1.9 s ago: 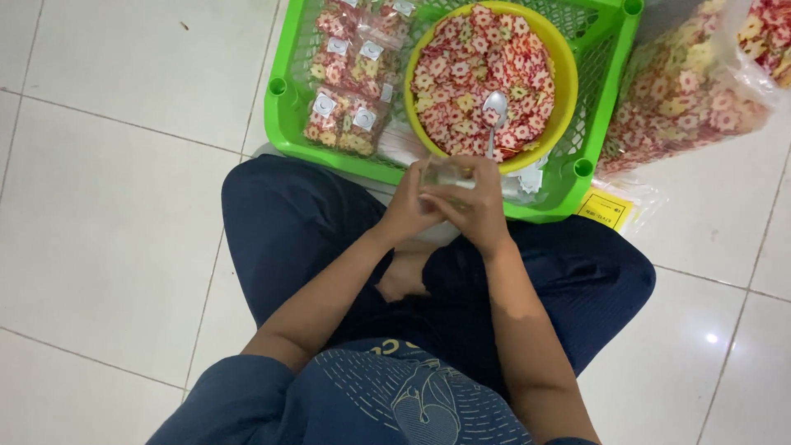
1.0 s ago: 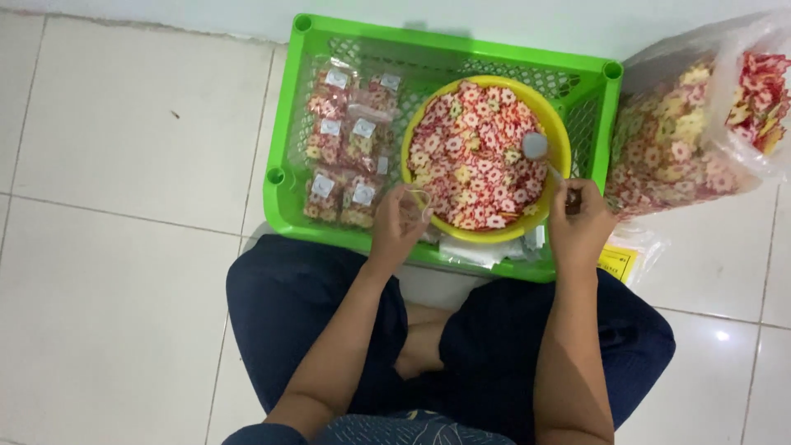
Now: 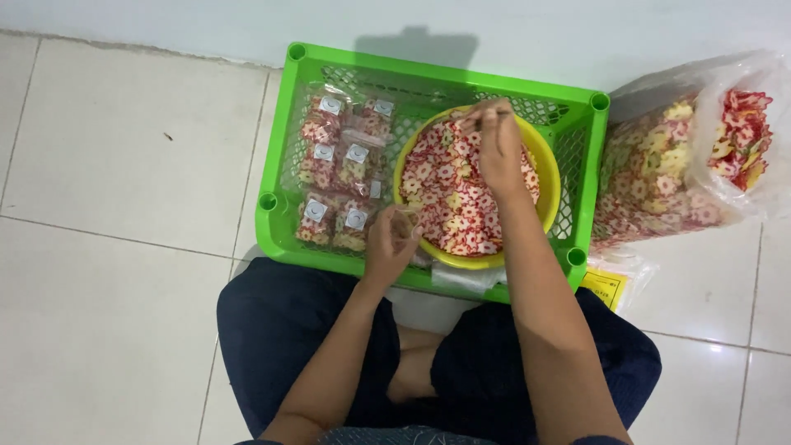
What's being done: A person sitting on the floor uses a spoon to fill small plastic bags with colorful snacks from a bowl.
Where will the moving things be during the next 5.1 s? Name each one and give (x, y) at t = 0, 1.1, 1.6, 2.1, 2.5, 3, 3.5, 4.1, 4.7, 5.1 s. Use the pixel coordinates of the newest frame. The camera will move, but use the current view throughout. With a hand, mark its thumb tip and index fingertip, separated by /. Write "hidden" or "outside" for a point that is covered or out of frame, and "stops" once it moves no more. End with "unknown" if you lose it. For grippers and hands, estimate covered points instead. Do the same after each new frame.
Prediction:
metal spoon: hidden (553, 215) (529, 234) (541, 242) (489, 272) (525, 240) (528, 238) (527, 243) (524, 232) (527, 231)
small clear plastic bag: (404, 226) (421, 244) (429, 259) (433, 255) (431, 252) (432, 260) (432, 257) (432, 248) stops
left hand: (419, 226)/(406, 205) (440, 246)/(427, 223) (449, 266)/(432, 233) (460, 270)/(435, 233) (460, 267)/(432, 228) (458, 272)/(432, 235) (453, 267)/(429, 234) (452, 263)/(427, 230) stops
right hand: (494, 108)/(476, 116) (602, 196)/(577, 213) (570, 221)/(539, 225) (594, 239)/(562, 238) (522, 261)/(493, 261) (575, 225)/(552, 232) (575, 226)/(547, 228) (584, 238)/(550, 236) (561, 222)/(538, 224) (566, 223)/(537, 223)

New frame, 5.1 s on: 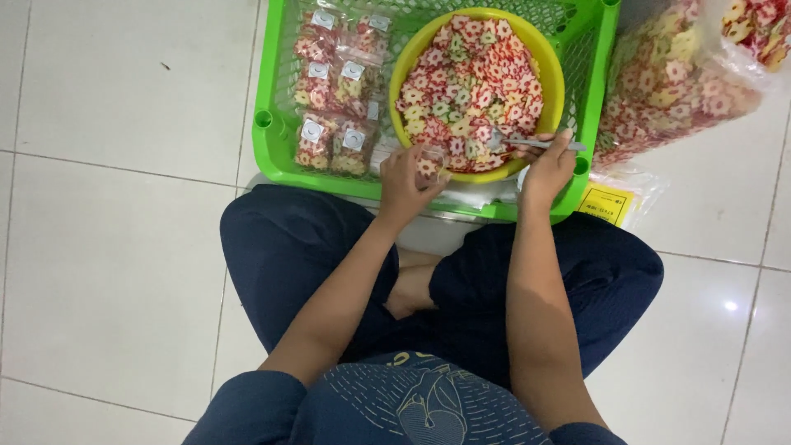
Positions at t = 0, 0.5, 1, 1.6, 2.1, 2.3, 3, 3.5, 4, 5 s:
metal spoon: (528, 143) (527, 141) (538, 136) (517, 139) (512, 149) (488, 158) (465, 180) (505, 145) (510, 152) (507, 162)
small clear plastic bag: (429, 167) (430, 167) (428, 167) (429, 166) (427, 166) (429, 165) (421, 182) (428, 182) (431, 177) (434, 175)
left hand: (451, 182)/(423, 148) (450, 180)/(423, 147) (449, 181)/(424, 148) (450, 179)/(423, 147) (449, 180)/(424, 148) (447, 176)/(422, 147) (444, 189)/(416, 164) (446, 189)/(424, 166) (440, 183)/(423, 160) (442, 187)/(425, 159)
right hand: (569, 134)/(539, 138) (583, 135)/(551, 141) (587, 130)/(557, 134) (563, 130)/(534, 134) (567, 147)/(534, 149) (535, 150)/(503, 160) (488, 179)/(476, 185) (549, 137)/(525, 143) (562, 144)/(534, 149) (567, 153)/(531, 161)

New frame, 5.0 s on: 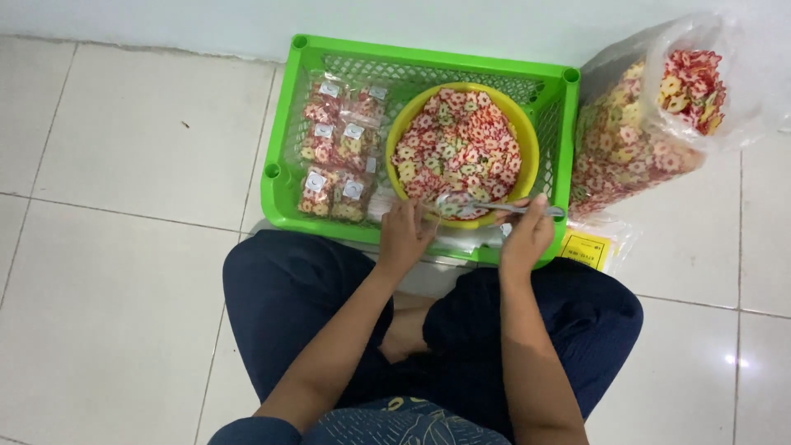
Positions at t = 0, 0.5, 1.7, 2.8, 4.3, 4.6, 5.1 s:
metal spoon: (492, 206) (504, 206) (513, 201) (511, 198) (465, 222) (515, 192) (476, 195)
left hand: (434, 230)/(418, 204) (436, 230)/(420, 207) (439, 223)/(425, 204) (448, 226)/(427, 206) stops
right hand: (544, 199)/(513, 206) (544, 193)/(523, 202) (553, 200)/(527, 204) (546, 198)/(528, 204) (492, 217)/(474, 227) (550, 198)/(531, 199) (495, 187)/(478, 197)

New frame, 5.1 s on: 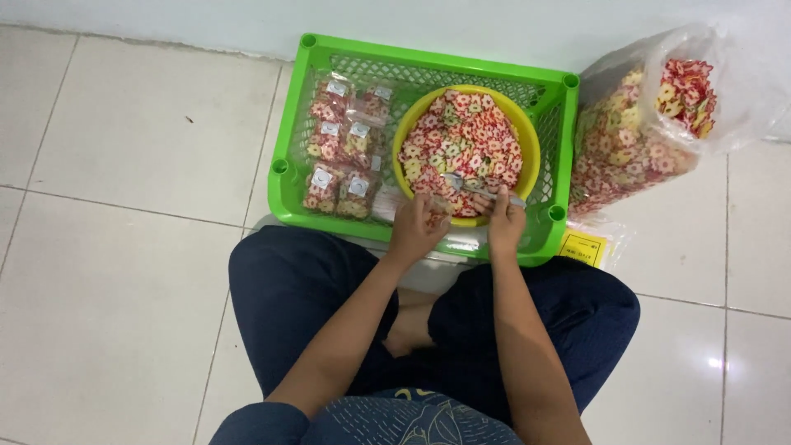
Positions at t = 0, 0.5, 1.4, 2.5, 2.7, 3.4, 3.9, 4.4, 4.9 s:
metal spoon: (478, 190) (502, 198) (499, 184) (485, 180) stops
small clear plastic bag: (436, 214) (438, 210) (418, 209) (453, 196) (444, 199) (441, 210) (437, 214) (439, 221) (431, 224)
left hand: (450, 223)/(432, 206) (453, 220)/(432, 205) (430, 219)/(418, 199) (447, 227)/(437, 211) (430, 211)/(430, 207) (437, 219)/(432, 213) (412, 202)/(432, 204) (423, 209)/(430, 210) (437, 241)/(435, 210)
right hand: (497, 182)/(481, 193) (544, 199)/(521, 200) (509, 192)/(507, 193) (471, 199)/(463, 204) (443, 204)/(447, 194) (449, 209)/(470, 184) (452, 208)/(467, 194) (447, 215)/(452, 215) (420, 233)/(421, 227)

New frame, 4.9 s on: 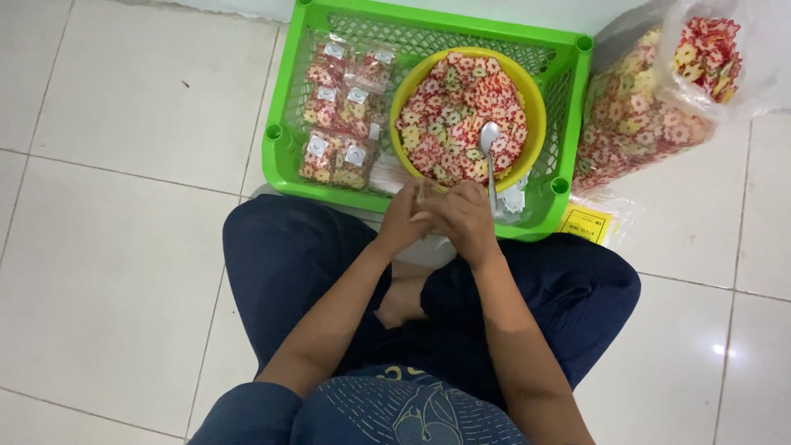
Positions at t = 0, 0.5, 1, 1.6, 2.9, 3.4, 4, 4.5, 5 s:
metal spoon: (489, 158) (489, 158) (508, 157) (483, 165) (477, 159) (535, 77) (528, 88) (531, 105) (508, 147)
small clear plastic bag: (431, 200) (449, 204) (429, 196) (428, 193) (430, 179) (430, 169) (424, 173) (425, 174) (430, 186)
left hand: (437, 219)/(436, 186) (456, 221)/(445, 186) (442, 204)/(431, 174) (443, 201)/(432, 173) (447, 189)/(426, 163) (451, 179)/(429, 156) (444, 183)/(422, 158) (441, 184)/(422, 163) (448, 196)/(428, 172)
right hand: (419, 210)/(420, 203) (472, 171)/(484, 164) (524, 180)/(534, 172) (523, 161)/(502, 163) (536, 149)/(509, 163) (568, 94)/(554, 91) (575, 97)/(552, 97) (589, 115)/(560, 115) (564, 165)/(539, 160)

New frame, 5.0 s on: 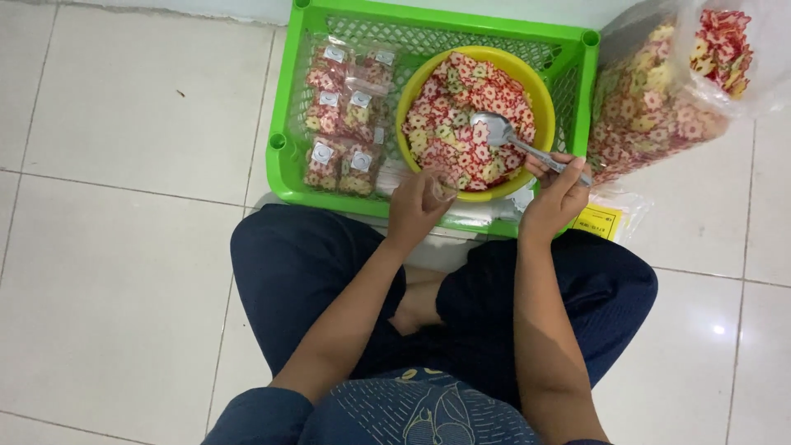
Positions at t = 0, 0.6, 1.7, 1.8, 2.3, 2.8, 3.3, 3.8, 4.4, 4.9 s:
metal spoon: (524, 147) (508, 158) (495, 158) (494, 160) (496, 172) (528, 158) (509, 160) (474, 183) (505, 158) (505, 160)
small clear plastic bag: (440, 188) (448, 162) (438, 185) stops
left hand: (459, 197)/(437, 174) (470, 176)/(444, 163) (460, 195)/(440, 171) (459, 193)/(440, 170) (458, 187)/(435, 176) (456, 191)/(431, 177) stops
right hand: (581, 164)/(554, 159) (565, 178)/(537, 173) (536, 156)/(515, 156) (535, 158)/(515, 158) (545, 164)/(513, 173) (570, 158)/(548, 160) (556, 161)/(528, 161) (505, 176)/(476, 184) (534, 152)/(518, 159) (543, 164)/(522, 161)

